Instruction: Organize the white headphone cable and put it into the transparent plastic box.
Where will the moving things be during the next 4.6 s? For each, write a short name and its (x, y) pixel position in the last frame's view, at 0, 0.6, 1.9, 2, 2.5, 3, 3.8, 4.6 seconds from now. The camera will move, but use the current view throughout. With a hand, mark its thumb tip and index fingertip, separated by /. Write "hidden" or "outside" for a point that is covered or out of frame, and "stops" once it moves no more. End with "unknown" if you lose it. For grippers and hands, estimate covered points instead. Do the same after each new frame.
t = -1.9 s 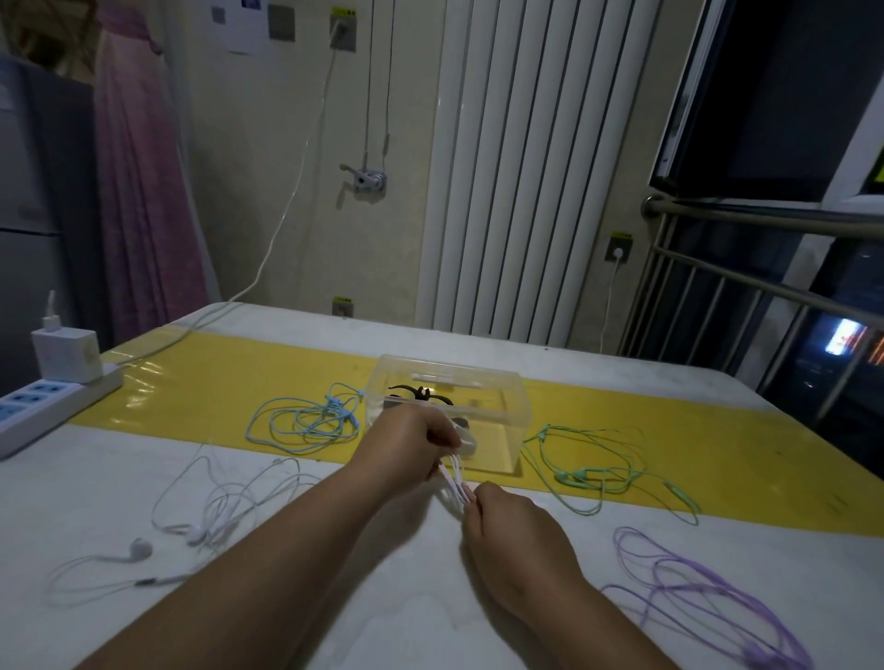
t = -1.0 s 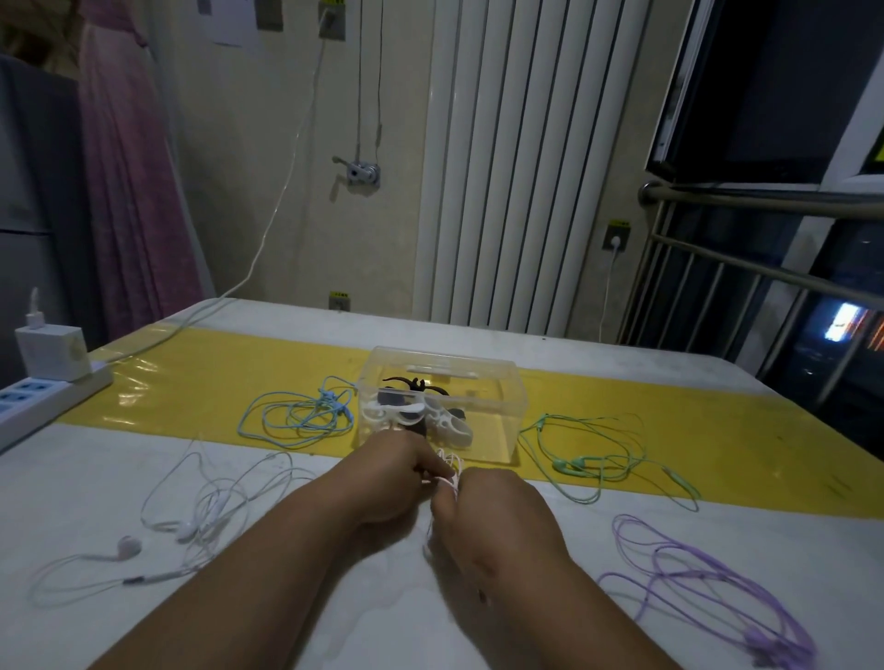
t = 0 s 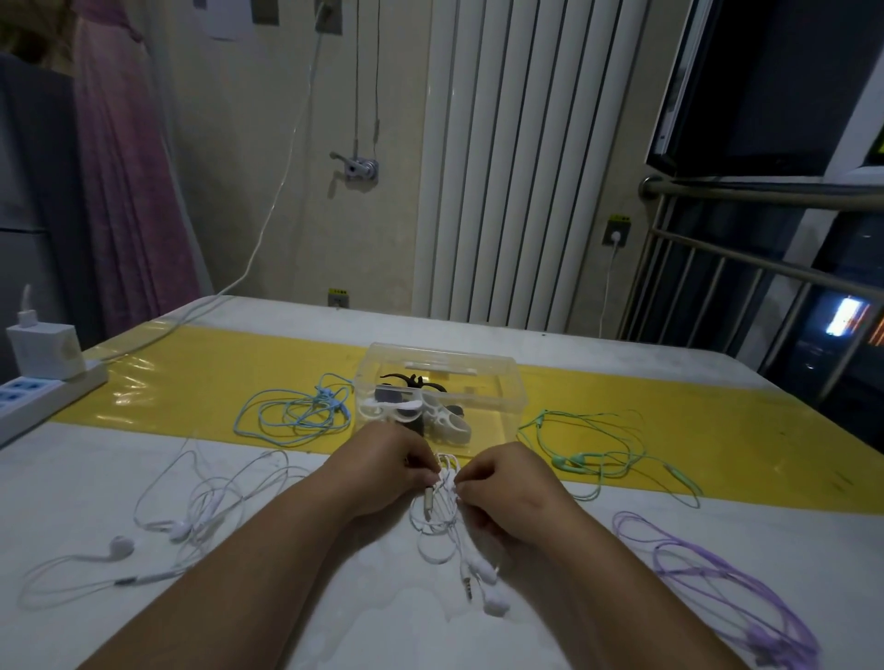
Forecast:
white wired earphones: (442, 514) (439, 506) (347, 464) stops
white wired earphones: (191, 517) (191, 517) (199, 527) (209, 512) (222, 458) (190, 454) (186, 452) (213, 448)
left hand: (438, 474)/(440, 466) (407, 461)/(407, 454) (216, 514)/(215, 499) (229, 477)/(237, 471) (246, 438)/(258, 421) (242, 427)/(245, 418) (258, 416)/(249, 411) (251, 415)/(278, 400)
right hand: (465, 487)/(452, 495) (476, 464)/(469, 472) (298, 476)/(281, 461) (310, 472)/(296, 471) (390, 368)/(374, 375) (323, 395)/(326, 420) (247, 445)/(272, 441) (291, 429)/(304, 431)

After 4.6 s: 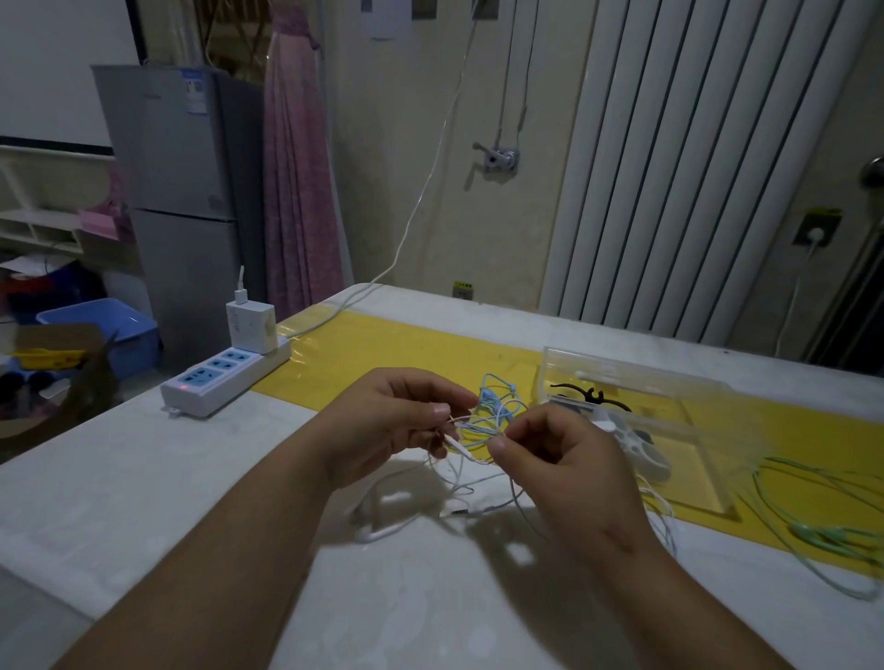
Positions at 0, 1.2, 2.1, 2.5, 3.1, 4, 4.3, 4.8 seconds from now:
white wired earphones: (459, 467) (465, 454) (463, 443) (475, 420) (538, 462) (507, 466) (482, 460) (434, 448)
left hand: (449, 419)/(475, 406) (443, 422)/(456, 393) (388, 341)/(379, 348) (346, 356)/(354, 365) (434, 424)/(455, 395) (451, 372)/(435, 412) (404, 338)/(422, 363) (416, 338)/(429, 366)
right hand: (489, 441)/(506, 446) (521, 414)/(529, 422) (567, 384)/(562, 395) (720, 373)/(689, 379) (676, 364)/(641, 376) (718, 363)/(669, 382) (685, 358)/(646, 386) (510, 475)/(507, 475)

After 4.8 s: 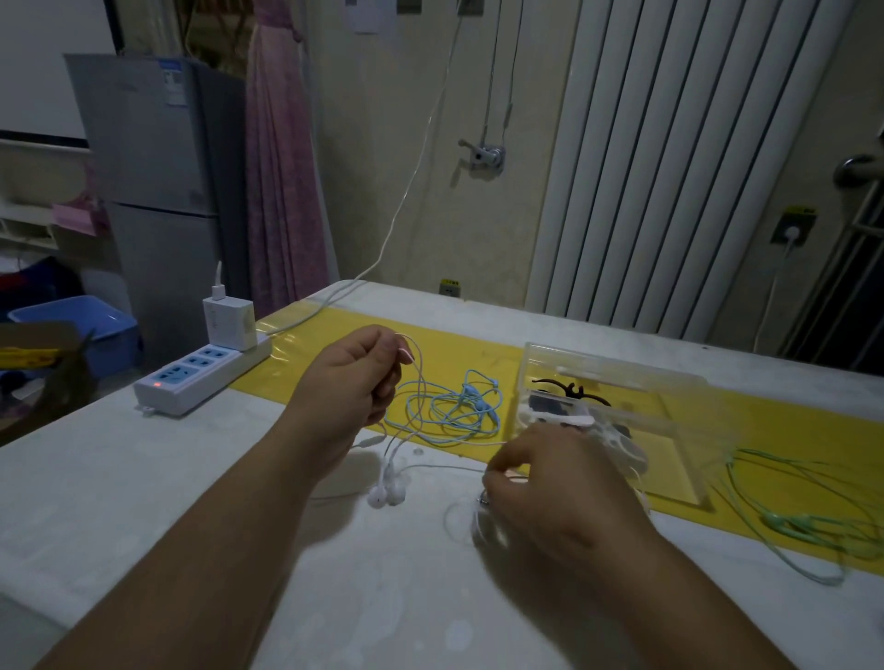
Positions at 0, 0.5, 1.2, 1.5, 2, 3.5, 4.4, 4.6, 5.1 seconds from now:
white wired earphones: (412, 445) (420, 437) (460, 446) (470, 452) (494, 448) (472, 453) (482, 447) (479, 447) (466, 445)
left hand: (394, 334)/(407, 362) (421, 346)/(440, 368) (424, 360)/(434, 386) (412, 349)/(420, 380) (450, 401)/(440, 408) (471, 434)/(477, 437) (479, 419)/(475, 422) (482, 420)/(476, 417) (470, 440)/(466, 436)
right hand: (489, 471)/(486, 470) (417, 420)/(420, 402) (508, 371)/(499, 378) (508, 371)/(501, 379) (551, 357)/(540, 364) (517, 380)/(507, 389) (550, 366)/(538, 375) (537, 371)/(528, 380) (520, 378)/(513, 388)

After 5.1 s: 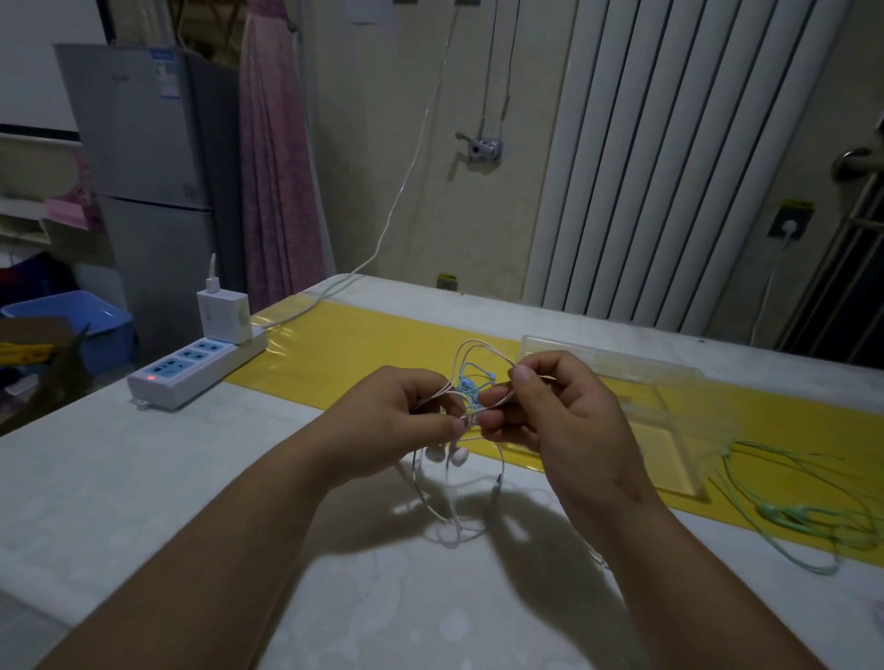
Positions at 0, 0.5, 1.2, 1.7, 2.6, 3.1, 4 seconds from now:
white wired earphones: (463, 437) (456, 439) (466, 440) (473, 441) (446, 447) (438, 449) (437, 448)
left hand: (467, 432)/(463, 427) (465, 424)/(457, 424) (473, 449)/(464, 430) (449, 399)/(427, 428) (416, 352)/(400, 366) (422, 374)/(435, 372) (431, 382)/(437, 389)
right hand: (518, 368)/(511, 379) (514, 374)/(507, 384) (515, 373)/(509, 380) (544, 361)/(535, 371) (564, 351)/(552, 367) (558, 351)/(559, 407) (560, 350)/(553, 390)

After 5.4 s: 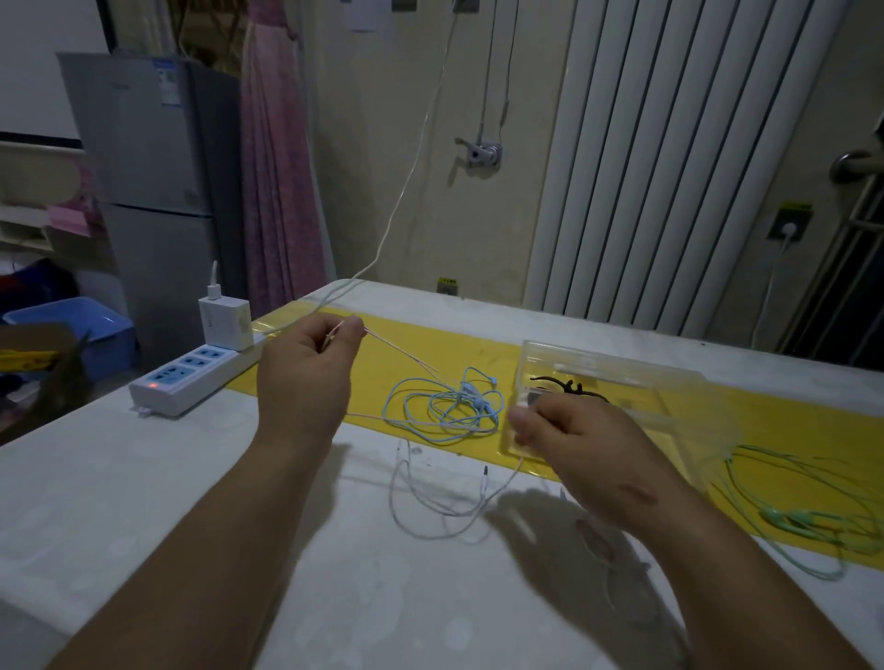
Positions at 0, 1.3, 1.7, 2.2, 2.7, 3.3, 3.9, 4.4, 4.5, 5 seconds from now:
white wired earphones: (445, 449) (465, 447) (456, 447) (455, 470) (469, 468) (443, 446) (470, 443) (442, 415) (442, 413) (475, 426)
left hand: (352, 317)/(363, 335) (455, 414)/(455, 421) (424, 374)/(415, 378) (335, 379)/(328, 392) (482, 411)/(476, 401) (347, 329)/(352, 343) (474, 399)/(482, 389) (393, 356)/(391, 381) (383, 359)/(387, 383) (475, 413)/(475, 404)
right hand: (505, 404)/(546, 445) (481, 411)/(504, 445) (534, 393)/(543, 412) (547, 373)/(550, 397) (499, 391)/(503, 418) (532, 392)/(536, 420) (495, 395)/(498, 421) (504, 401)/(513, 424) (507, 400)/(513, 425) (492, 400)/(496, 422)

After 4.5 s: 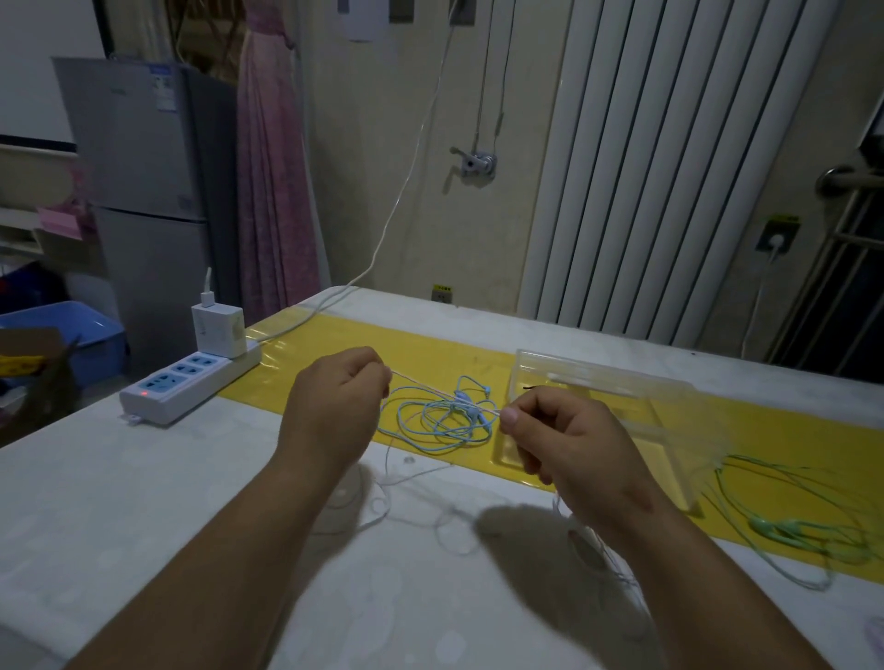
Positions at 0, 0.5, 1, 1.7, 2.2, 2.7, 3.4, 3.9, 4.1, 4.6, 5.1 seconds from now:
white wired earphones: (435, 421) (468, 435) (447, 423) (467, 411) (469, 388) (494, 407) (503, 394) (466, 403) (452, 403) (462, 411) (445, 417)
left hand: (377, 368)/(380, 392) (468, 422)/(468, 413) (415, 372)/(406, 386) (459, 437)/(452, 440) (429, 383)/(394, 410) (435, 408)/(443, 429) (443, 416)/(419, 443) (427, 414)/(438, 421) (439, 414)/(441, 408) (446, 381)/(442, 385) (374, 338)/(387, 359)
right hand: (499, 410)/(506, 435) (485, 410)/(489, 432) (484, 418)/(492, 445) (495, 391)/(496, 418) (539, 381)/(532, 407) (576, 364)/(560, 388) (607, 357)/(583, 378) (593, 361)/(574, 384) (561, 373)/(549, 398) (444, 456)/(444, 454) (463, 438)/(489, 480)

